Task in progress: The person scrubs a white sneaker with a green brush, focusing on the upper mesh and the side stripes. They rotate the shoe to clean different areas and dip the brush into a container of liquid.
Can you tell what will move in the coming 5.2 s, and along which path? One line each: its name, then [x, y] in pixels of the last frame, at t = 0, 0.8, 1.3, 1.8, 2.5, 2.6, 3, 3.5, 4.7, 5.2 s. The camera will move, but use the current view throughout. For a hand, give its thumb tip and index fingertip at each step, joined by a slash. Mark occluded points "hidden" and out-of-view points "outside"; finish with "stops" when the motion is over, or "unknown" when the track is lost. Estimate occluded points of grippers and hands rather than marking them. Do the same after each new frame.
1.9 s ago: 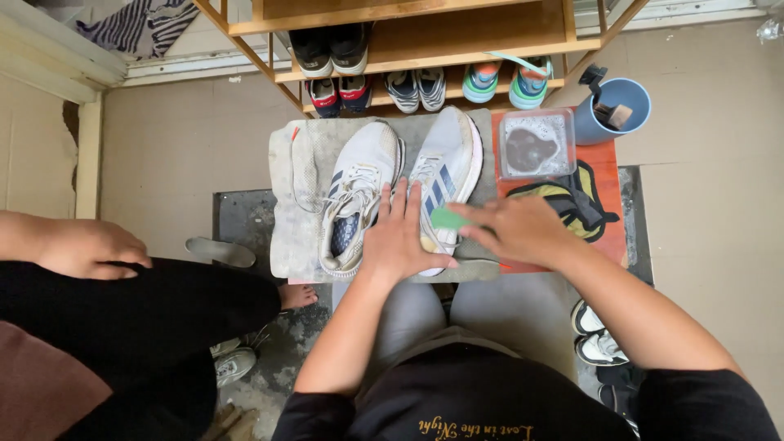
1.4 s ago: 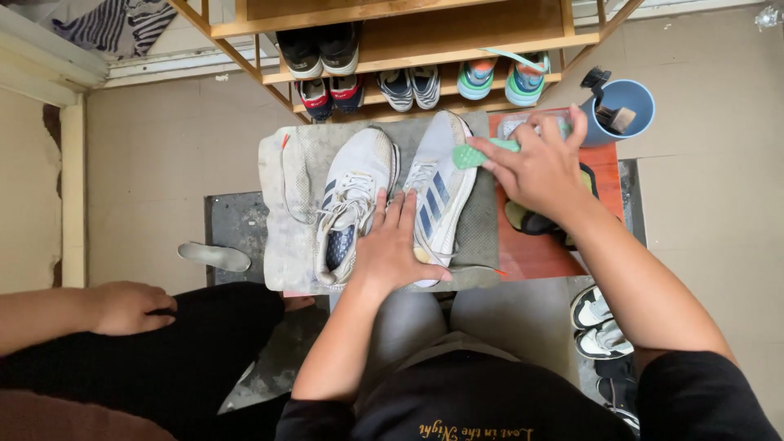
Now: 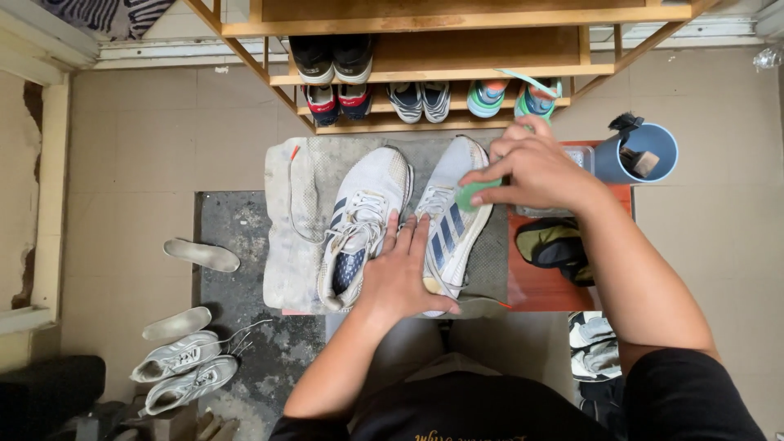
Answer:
green scrub brush: [490, 179] [502, 151] [491, 210] [491, 222] [498, 210] [466, 255] [481, 245] [464, 268] [449, 264] [482, 234]
left hand: [461, 313]/[424, 219] [462, 314]/[425, 218] [463, 313]/[426, 219] [462, 315]/[427, 214] [447, 283]/[423, 238] [442, 286]/[423, 241] [447, 293]/[428, 237] [423, 285]/[424, 248] [423, 308]/[422, 237] [416, 277]/[421, 283]
right hand: [469, 207]/[472, 183] [481, 163]/[477, 138] [471, 222]/[470, 207] [476, 229]/[462, 203] [485, 221]/[475, 202] [450, 271]/[438, 259] [465, 256]/[454, 234] [449, 280]/[436, 258] [430, 290]/[418, 268] [462, 252]/[458, 226]

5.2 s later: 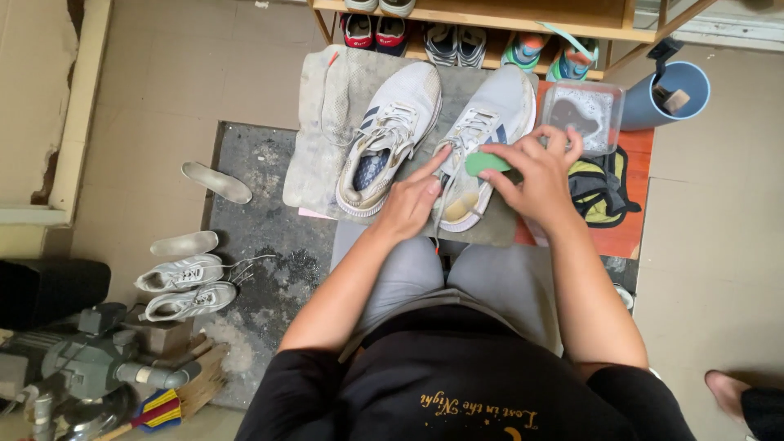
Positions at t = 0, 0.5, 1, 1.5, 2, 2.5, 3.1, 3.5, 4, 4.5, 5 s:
green scrub brush: [505, 157] [489, 196] [486, 183] [609, 130] [591, 130] [499, 174] [494, 168] [487, 175] [502, 169] [484, 186] [509, 162]
left hand: [436, 184]/[439, 197] [440, 176]/[452, 188] [437, 172]/[445, 190] [455, 204]/[435, 207] [435, 186]/[438, 196] [440, 185]/[440, 200] [439, 182]/[447, 196] [445, 184]/[459, 191] [446, 183]/[463, 187] [452, 183]/[468, 184] [454, 184]/[461, 155]
right hand: [482, 173]/[482, 147] [460, 213]/[462, 191] [459, 203]/[463, 178] [600, 130]/[621, 130] [592, 113]/[595, 130] [479, 176]/[477, 168] [459, 182]/[474, 163] [453, 197]/[476, 171] [465, 186]/[503, 161] [440, 218]/[482, 188] [473, 184]/[522, 158]

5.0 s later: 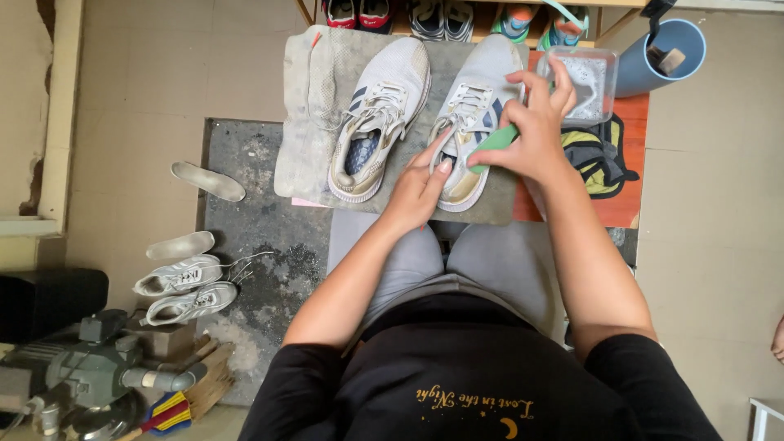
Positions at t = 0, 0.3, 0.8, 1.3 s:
green scrub brush: [501, 137] [500, 138] [479, 162] [488, 145]
left hand: [447, 164]/[452, 134] [451, 165]/[454, 134] [446, 162]/[462, 161] [449, 165]/[465, 163]
right hand: [466, 162]/[514, 132] [466, 165]/[510, 129] [442, 200]/[479, 159] [448, 176]/[489, 140]

